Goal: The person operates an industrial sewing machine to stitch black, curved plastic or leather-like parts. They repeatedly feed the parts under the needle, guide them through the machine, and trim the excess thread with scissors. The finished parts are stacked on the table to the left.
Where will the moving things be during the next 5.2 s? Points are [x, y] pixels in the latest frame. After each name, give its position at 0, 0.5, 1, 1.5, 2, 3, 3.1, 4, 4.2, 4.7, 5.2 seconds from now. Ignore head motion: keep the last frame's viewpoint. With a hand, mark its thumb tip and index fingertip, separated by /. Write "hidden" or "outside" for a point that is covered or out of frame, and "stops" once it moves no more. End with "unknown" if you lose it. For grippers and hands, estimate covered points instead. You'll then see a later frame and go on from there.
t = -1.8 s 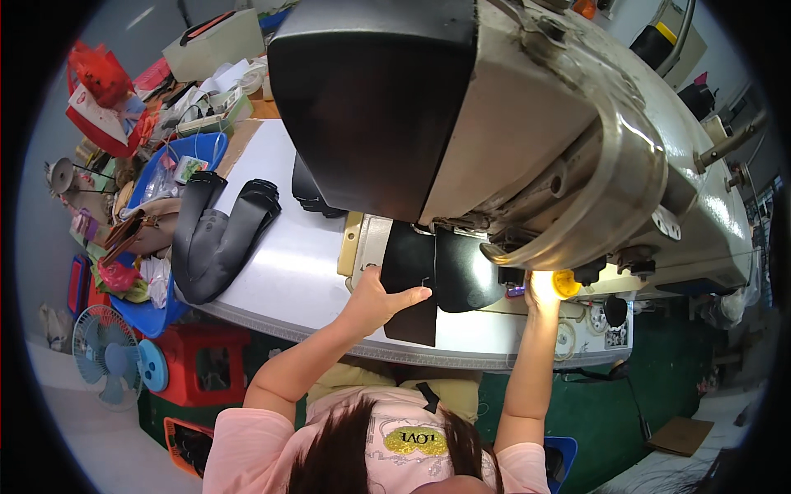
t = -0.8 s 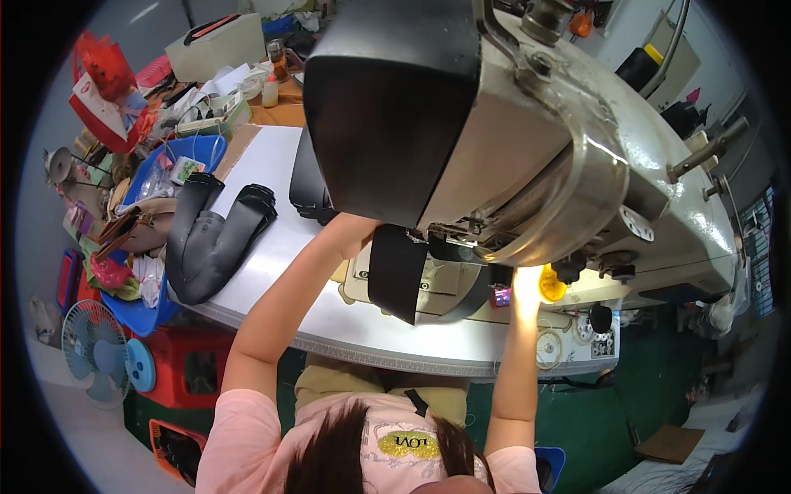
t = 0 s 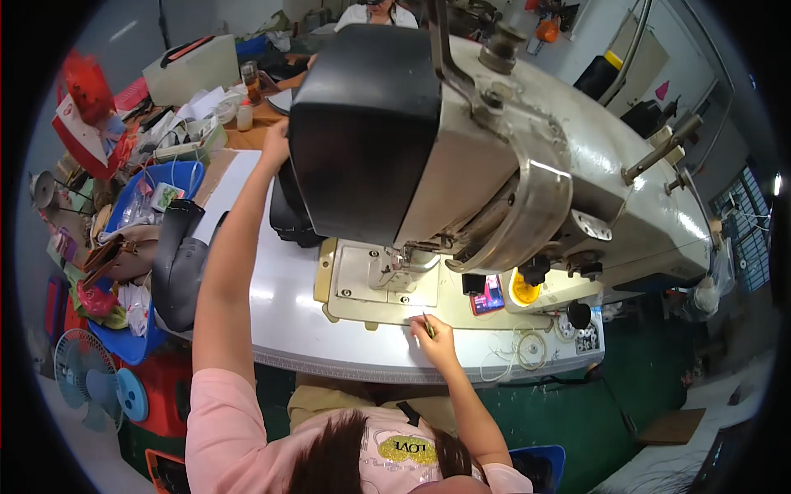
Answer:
black U-shaped leather piece: [180, 278] [180, 278] [180, 278] [195, 276] [186, 275] [379, 359] [391, 342] [420, 308] [420, 307] [410, 305] [416, 302]
small thread snips: [428, 326] [421, 329] [420, 327] [412, 326] [417, 328] [419, 337] [441, 313] hidden hidden hidden hidden
left hand: [305, 132]/[304, 122] [330, 177]/[326, 156] [327, 177]/[325, 158] [177, 259]/[153, 259] [158, 248]/[159, 243] [346, 340]/[344, 321] [356, 316]/[353, 296] [387, 248]/[379, 229] [389, 251]/[384, 233] [390, 280]/[389, 271] [399, 300]/[394, 295]
right hand: [415, 326]/[412, 321] [412, 324]/[412, 323] [414, 325]/[413, 322] [412, 329]/[410, 325] [416, 330]/[414, 325] [409, 344]/[417, 334] [424, 321]/[434, 313] [490, 249]/[495, 233] [484, 251]/[496, 233] [462, 276]/[464, 268] [487, 300]/[483, 289]

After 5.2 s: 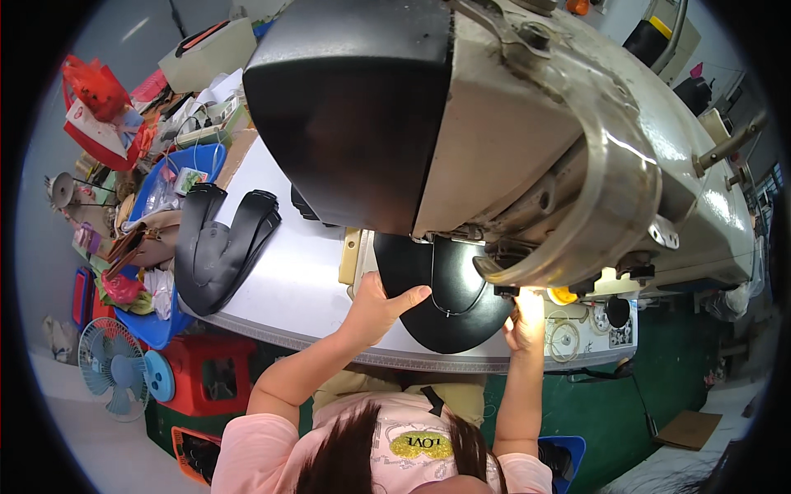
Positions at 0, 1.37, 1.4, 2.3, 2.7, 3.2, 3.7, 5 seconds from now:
black U-shaped leather piece: [445, 290] [450, 272] [450, 272] [454, 280] [444, 279] [436, 278] [416, 274] hidden
small thread snips: hidden [512, 311] [512, 311] [442, 377] [524, 335] hidden hidden [420, 314]
left hand: [427, 288]/[422, 282] [413, 242]/[414, 245] [414, 241]/[415, 244] [449, 274]/[448, 279] [436, 289]/[431, 283] [426, 288]/[420, 282] [422, 246]/[416, 210] [287, 154]/[285, 140]
right hand: [523, 289]/[519, 277] [493, 298]/[493, 299] [492, 299]/[491, 303] [422, 372]/[414, 377] [507, 317]/[493, 328] [553, 253]/[545, 233] [561, 227]/[551, 213] [422, 314]/[421, 309]

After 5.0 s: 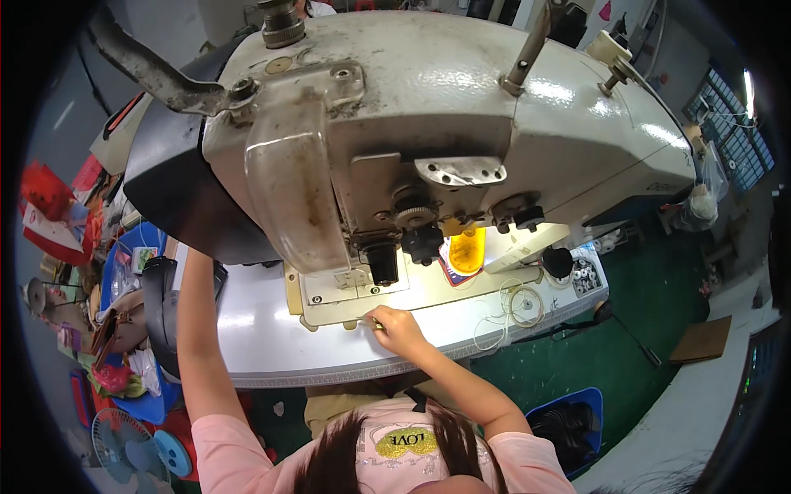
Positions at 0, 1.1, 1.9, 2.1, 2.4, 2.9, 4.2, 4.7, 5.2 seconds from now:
black U-shaped leather piece: [162, 315] [177, 330] [294, 393] [337, 381] [363, 321] [388, 301] [382, 297] stops
small thread snips: [372, 324] [370, 319] [341, 370] [376, 350] [412, 281] hidden hidden hidden hidden
left hand: [219, 210]/[214, 198] [152, 327]/[132, 315] [260, 391]/[248, 357] [301, 372]/[295, 349] [322, 307]/[318, 293] [331, 262]/[326, 252] [352, 290]/[349, 284] [359, 310]/[355, 322] [355, 287]/[355, 286]
right hand: [375, 323]/[372, 318] [374, 321]/[372, 316] [339, 378]/[324, 348] [366, 364]/[369, 350] [388, 290]/[400, 287] [415, 232]/[414, 219] [415, 262]/[422, 250] [460, 267]/[448, 257] [472, 251]/[467, 231]

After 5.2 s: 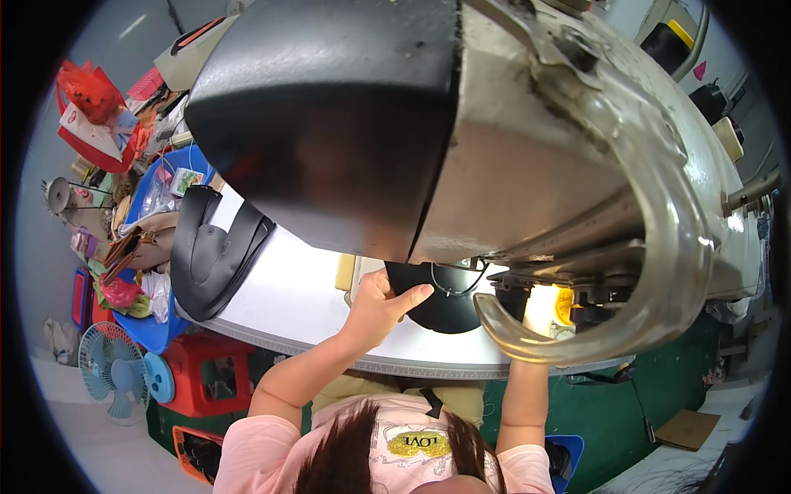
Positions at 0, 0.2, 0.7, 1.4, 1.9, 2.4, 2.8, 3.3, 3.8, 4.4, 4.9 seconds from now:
black U-shaped leather piece: [442, 294] [443, 286] [445, 280] [466, 287] [451, 298] [443, 287] [432, 285] [411, 287] [400, 274] hidden hidden
small thread snips: hidden hidden hidden [490, 342] [425, 400] hidden hidden hidden hidden [444, 319] [440, 321]
left hand: [429, 289]/[427, 286] [431, 288]/[427, 283] [416, 260]/[411, 256] [454, 284]/[454, 284] [442, 278]/[442, 288] [432, 313]/[430, 297] [418, 291]/[415, 280] [420, 250]/[419, 220] [410, 170]/[411, 154] [271, 139]/[248, 122] [191, 245]/[169, 243]
right hand: [546, 283]/[544, 259] [549, 277]/[545, 253] [513, 305]/[512, 286] [465, 322]/[460, 321] [399, 401]/[396, 400] [528, 286]/[559, 260] [548, 265]/[561, 242] [560, 237]/[562, 223] [511, 269]/[495, 249] [434, 317]/[433, 312] [435, 318]/[434, 313]

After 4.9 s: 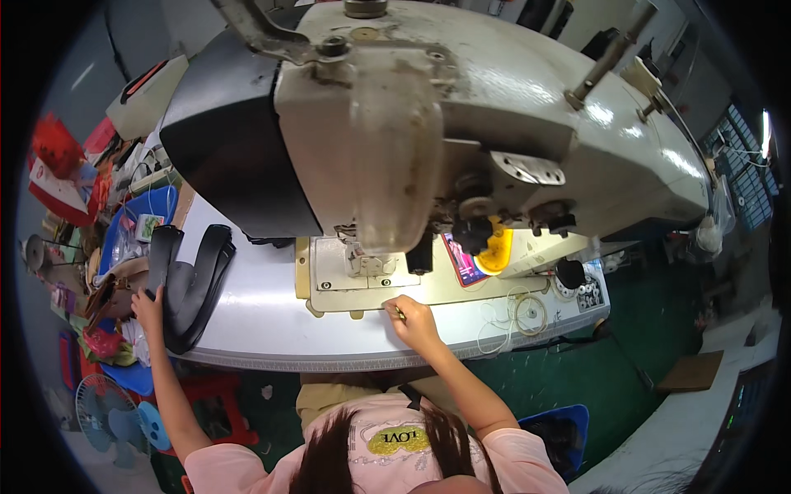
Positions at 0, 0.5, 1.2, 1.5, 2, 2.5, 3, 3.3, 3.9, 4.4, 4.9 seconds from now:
black U-shaped leather piece: [183, 296] [182, 302] [171, 312] [281, 377] [370, 312] [394, 297] [395, 295] [395, 289] [376, 299] [383, 300] [386, 293]
small thread snips: [398, 312] [392, 311] [395, 313] [329, 361] [430, 270] hidden hidden hidden [439, 330] [448, 323] [458, 304]
left hand: [161, 287]/[140, 289] [159, 286]/[133, 279] [135, 288]/[130, 270] [245, 377]/[227, 338] [333, 291]/[324, 270] [349, 246]/[338, 227] [347, 246]/[335, 228] [358, 269]/[355, 255] [341, 275]/[341, 257] [348, 277]/[346, 258] [354, 279]/[352, 259]
right hand: [393, 311]/[390, 306] [392, 312]/[389, 306] [388, 316]/[385, 311] [332, 359]/[318, 332] [401, 277]/[413, 275] [446, 226]/[449, 210] [461, 223]/[464, 200] [457, 255]/[479, 221] [422, 312]/[430, 309] [463, 310]/[441, 306] [471, 283]/[445, 280]

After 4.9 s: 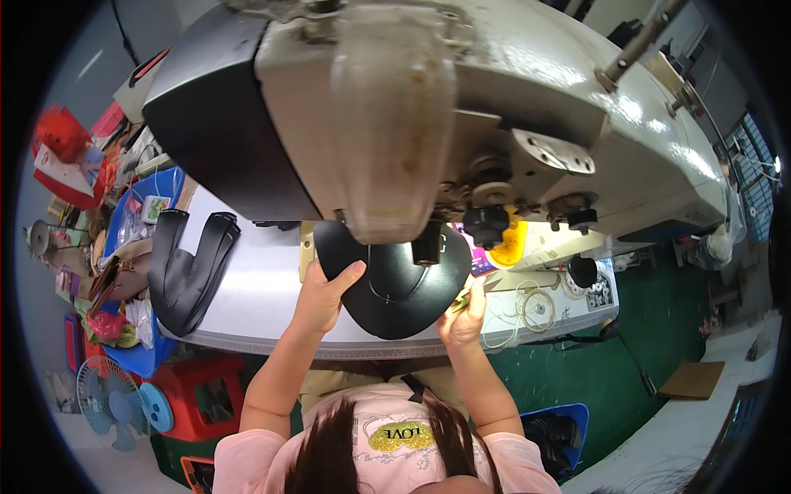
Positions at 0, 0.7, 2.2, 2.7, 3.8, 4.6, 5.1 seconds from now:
black U-shaped leather piece: [393, 282] [398, 280] [393, 253] [417, 260] [397, 268] [362, 269] hidden
small thread snips: [467, 296] hidden [486, 277] [459, 312] hidden hidden hidden
left hand: [361, 265]/[359, 245] [375, 282]/[370, 266] [353, 227]/[352, 235] [408, 267]/[408, 257] [382, 281]/[377, 275] [365, 218]/[365, 202] [276, 148]/[278, 142]
right hand: [482, 276]/[455, 271] [474, 263]/[475, 249] [457, 270]/[464, 276] [434, 292]/[443, 277] [513, 228]/[500, 217] [507, 203]/[502, 194] [428, 248]/[411, 227]

